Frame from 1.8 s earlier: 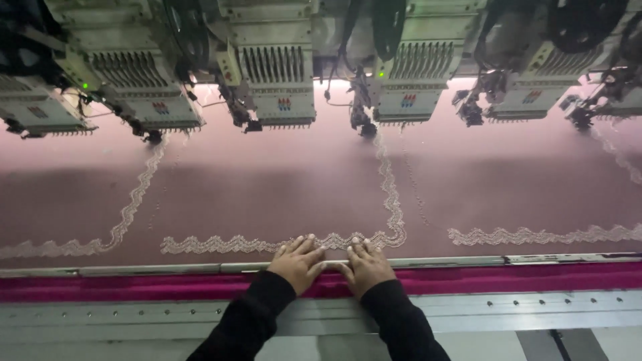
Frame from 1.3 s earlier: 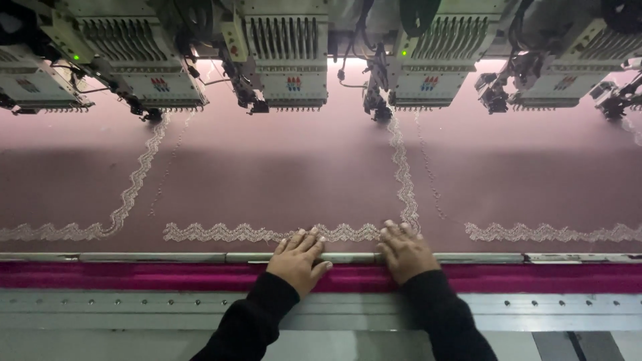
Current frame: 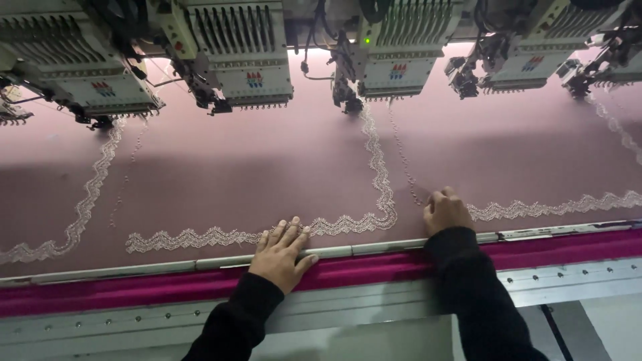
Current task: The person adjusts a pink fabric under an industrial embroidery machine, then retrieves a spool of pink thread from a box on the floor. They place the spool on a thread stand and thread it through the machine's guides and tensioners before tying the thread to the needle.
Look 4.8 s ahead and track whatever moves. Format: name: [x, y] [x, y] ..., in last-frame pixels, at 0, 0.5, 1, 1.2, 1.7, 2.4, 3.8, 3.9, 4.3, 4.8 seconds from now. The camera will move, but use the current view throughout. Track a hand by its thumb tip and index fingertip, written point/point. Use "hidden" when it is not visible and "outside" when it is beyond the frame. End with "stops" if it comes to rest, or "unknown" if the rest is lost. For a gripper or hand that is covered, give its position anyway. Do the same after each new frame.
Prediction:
left hand: [317, 256]/[309, 229] [314, 257]/[307, 231] [310, 253]/[303, 229] [307, 253]/[301, 228] [356, 243]/[361, 223] [433, 202]/[438, 199] [399, 191]/[387, 207] [408, 195]/[394, 212] [422, 200]/[410, 216] [410, 186]/[397, 206]
right hand: [433, 206]/[430, 208] [430, 208]/[433, 205] [403, 216]/[400, 213] [424, 207]/[424, 203] [484, 198]/[480, 195] [494, 179]/[489, 177] [500, 212]/[524, 218] [506, 217]/[516, 220] [517, 210]/[520, 211] [495, 172]/[493, 180]

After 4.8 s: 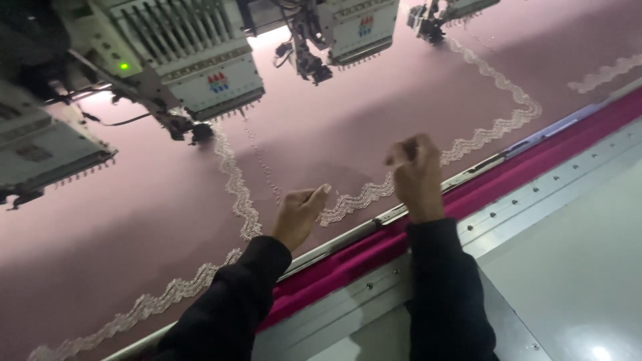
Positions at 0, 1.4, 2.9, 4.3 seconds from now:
left hand: [325, 188]/[320, 214] [184, 271]/[193, 299] [265, 261]/[261, 259] [235, 261]/[236, 265]
right hand: [392, 147]/[395, 156] [267, 235]/[261, 232] [276, 235]/[277, 238] [275, 234]/[277, 235]

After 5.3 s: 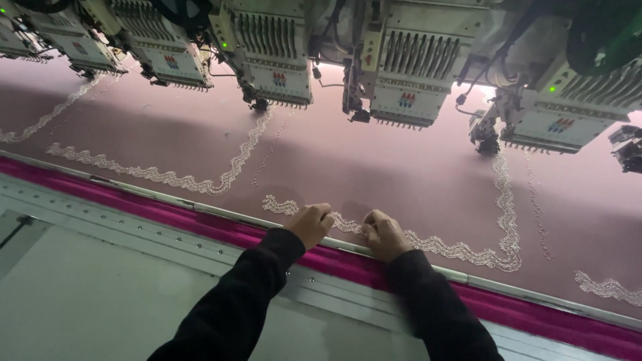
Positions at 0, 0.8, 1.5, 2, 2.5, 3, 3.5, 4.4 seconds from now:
left hand: [330, 217]/[325, 224] [351, 217]/[347, 226] [315, 226]/[321, 218] [265, 257]/[258, 262] [193, 313]/[190, 322] [171, 360]/[174, 350] [131, 300]/[134, 284] [14, 338]/[19, 313]
right hand: [365, 227]/[363, 225] [369, 221]/[369, 218] [324, 219]/[330, 203] [277, 214]/[281, 215] [183, 259]/[201, 277] [138, 298]/[163, 309] [163, 279]/[160, 264] [119, 277]/[107, 261]

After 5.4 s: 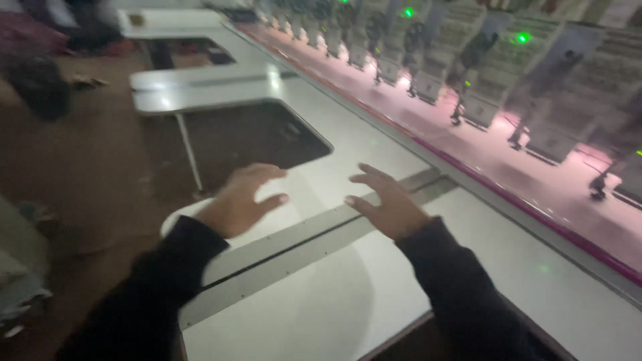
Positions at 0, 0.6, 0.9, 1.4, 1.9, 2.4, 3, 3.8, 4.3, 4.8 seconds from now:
left hand: [286, 194]/[286, 175] [264, 189]/[278, 169] [241, 171]/[256, 154] [223, 132]/[236, 124] [230, 99]/[247, 97] [219, 88]/[236, 87] outside unknown
right hand: [348, 197]/[349, 178] [326, 213]/[341, 197] [290, 186]/[305, 173] [264, 145]/[280, 138] [262, 118]/[282, 119] [252, 108]/[272, 108] outside outside outside outside

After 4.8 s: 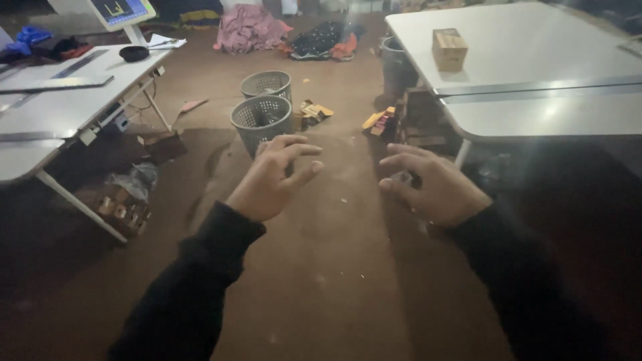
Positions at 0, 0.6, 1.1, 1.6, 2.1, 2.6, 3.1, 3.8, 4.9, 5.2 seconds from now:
pink thread spool: hidden hidden hidden [378, 122] [378, 122] [378, 122] [379, 118] [376, 116] [386, 23] [404, 17]
left hand: [320, 162]/[321, 149] [315, 12]/[313, 10] outside outside [358, 53]/[359, 53] [364, 95]/[364, 95] [362, 96]/[363, 96] [364, 96]/[365, 93] outside outside
right hand: [386, 185]/[379, 164] [334, 19]/[333, 15] [334, 1]/outside outside [365, 60]/[366, 60] [370, 98]/[370, 100] [367, 102]/[369, 101] [369, 97]/[371, 95] outside outside

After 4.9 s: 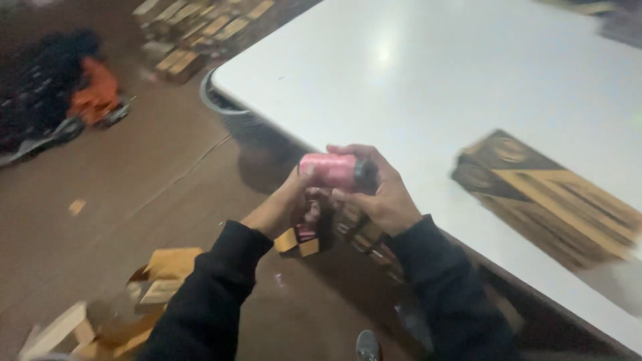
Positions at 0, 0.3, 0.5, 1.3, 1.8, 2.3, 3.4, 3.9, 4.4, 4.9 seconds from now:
pink thread spool: [336, 171] [446, 170] [602, 186] outside hidden hidden hidden hidden hidden hidden
left hand: [317, 164]/[326, 157] [480, 195]/[459, 224] outside unknown
right hand: [329, 197]/[341, 145] [570, 207]/[593, 158] outside unknown

